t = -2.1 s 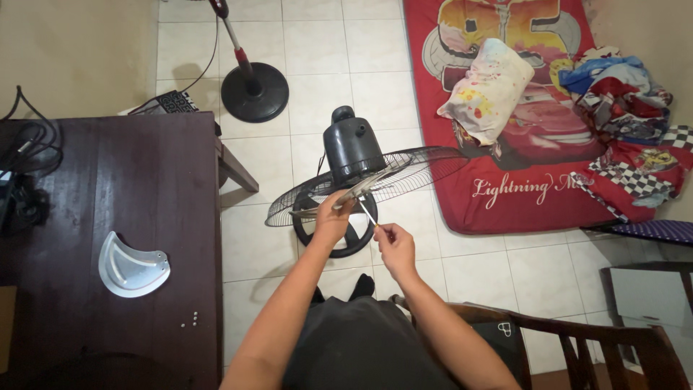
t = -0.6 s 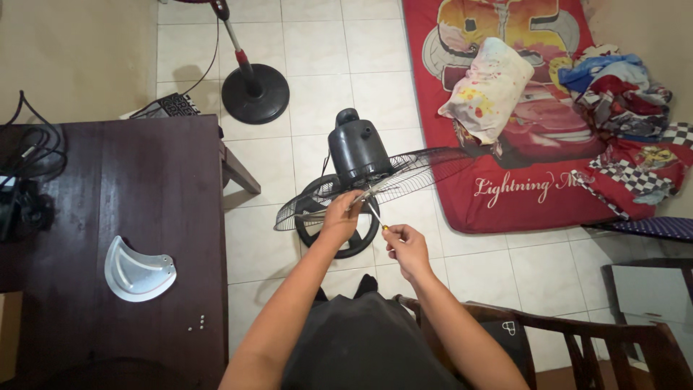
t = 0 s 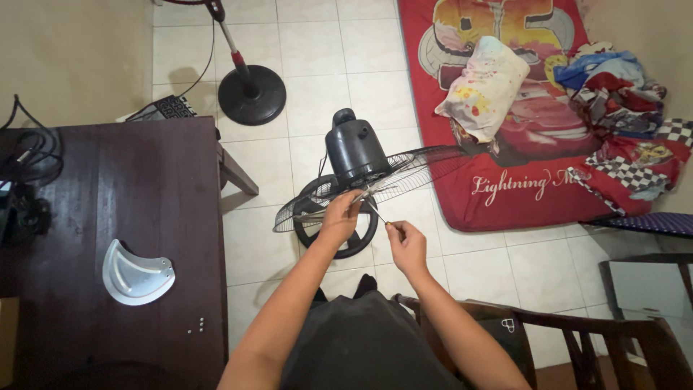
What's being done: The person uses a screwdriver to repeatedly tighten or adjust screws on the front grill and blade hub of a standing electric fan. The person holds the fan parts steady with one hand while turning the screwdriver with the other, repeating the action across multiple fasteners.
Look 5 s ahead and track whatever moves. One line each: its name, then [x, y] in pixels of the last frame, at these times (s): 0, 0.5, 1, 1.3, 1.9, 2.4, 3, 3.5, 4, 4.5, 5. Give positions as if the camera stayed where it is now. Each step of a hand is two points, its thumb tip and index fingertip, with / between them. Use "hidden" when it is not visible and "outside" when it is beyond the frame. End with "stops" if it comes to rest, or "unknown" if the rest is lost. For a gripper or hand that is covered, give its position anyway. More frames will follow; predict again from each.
yellow-handled screwdriver: [386, 223] [383, 225] [383, 224] [379, 226] [383, 224] [379, 224] [376, 225] [378, 221] [377, 226] [371, 219] [371, 220]
right hand: [388, 227]/[390, 229] [384, 229]/[389, 229] [384, 232]/[389, 231] [379, 235]/[386, 229] [380, 234]/[393, 228] [385, 225]/[381, 234] [382, 219]/[376, 235] [381, 225]/[382, 227] [380, 228]/[375, 234] [373, 230]/[369, 214] [374, 225]/[370, 219]

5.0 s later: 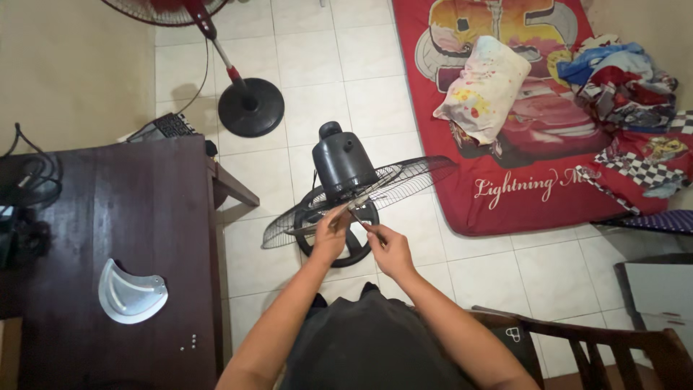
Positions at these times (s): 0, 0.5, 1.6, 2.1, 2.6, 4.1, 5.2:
yellow-handled screwdriver: [367, 227] [378, 225] [379, 227] [384, 236] [355, 240] hidden [387, 234]
black standing fan with wire grill: [350, 185] [349, 182] [350, 186] [352, 193] [349, 208] [318, 267] [338, 227]
metal fan blade and hub assembly: [352, 205] [353, 202] [355, 206] [348, 219] [332, 240] [294, 295] [337, 253]
small silver screw: [182, 349] [182, 349] [182, 349] [182, 349] [182, 349] outside hidden
left hand: [349, 215]/[350, 206] [353, 213]/[358, 204] [353, 218]/[357, 209] [330, 236]/[328, 231] [307, 258]/[307, 251] outside [339, 256]/[336, 255]
right hand: [370, 233]/[366, 226] [381, 234]/[375, 217] [380, 233]/[375, 225] [382, 241]/[380, 231] [352, 245]/[343, 221] outside/[199, 388] [374, 242]/[376, 243]

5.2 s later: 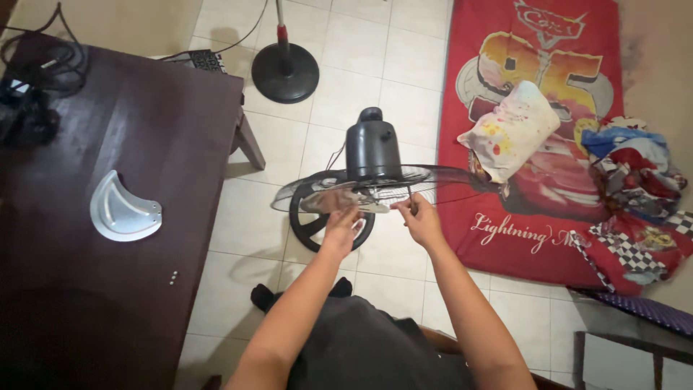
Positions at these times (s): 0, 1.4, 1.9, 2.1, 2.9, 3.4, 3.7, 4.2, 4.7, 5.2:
yellow-handled screwdriver: [413, 202] hidden hidden [390, 206] [377, 233] [381, 227] [383, 228] [382, 230] [396, 228] [398, 228]
metal fan blade and hub assembly: [360, 202] [366, 198] [363, 198] [363, 196] [366, 196] [366, 194] [367, 193] [370, 193] stops
left hand: [354, 209]/[350, 208] [363, 206]/[362, 202] [363, 205]/[360, 200] [361, 201]/[361, 199] [365, 201]/[362, 196] [367, 201]/[365, 194] [367, 205]/[370, 192] [370, 199]/[370, 191] [380, 201]/[381, 194] [382, 196]/[386, 191]
right hand: [397, 204]/[398, 207] [371, 205]/[378, 198] [367, 207]/[371, 200] [384, 216]/[385, 200] [371, 240]/[375, 223] [380, 235]/[382, 220] [378, 235]/[389, 232] [379, 232]/[382, 237] [396, 233]/[397, 235] [404, 226]/[386, 232]

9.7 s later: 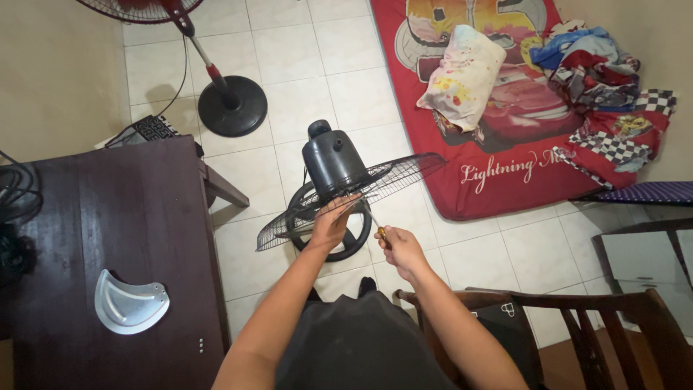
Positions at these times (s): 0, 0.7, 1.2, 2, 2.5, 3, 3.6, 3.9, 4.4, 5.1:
right hand: [384, 226]/[374, 236] [383, 226]/[372, 229] [378, 225]/[376, 237] [381, 229]/[379, 240] [382, 232]/[378, 243] [377, 235]/[384, 239] [374, 234]/[383, 235] [378, 232]/[385, 231] [376, 235]/[387, 230] [386, 224]/[375, 234]

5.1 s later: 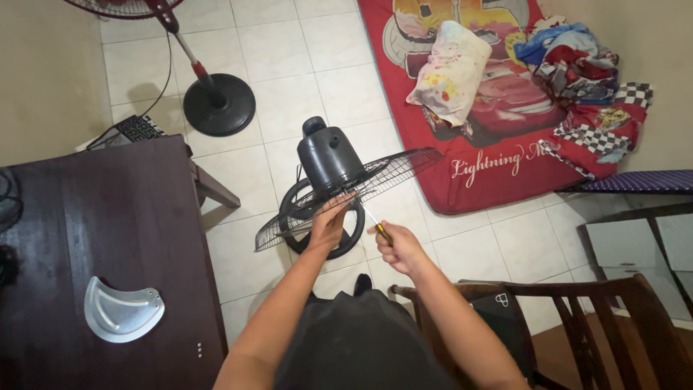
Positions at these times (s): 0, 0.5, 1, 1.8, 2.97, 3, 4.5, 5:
right hand: [383, 223]/[372, 233] [372, 220]/[369, 220] [371, 223]/[367, 238] [384, 230]/[376, 238] [383, 225]/[376, 228] [383, 224]/[375, 230] [376, 218]/[381, 233] [377, 227]/[379, 227]

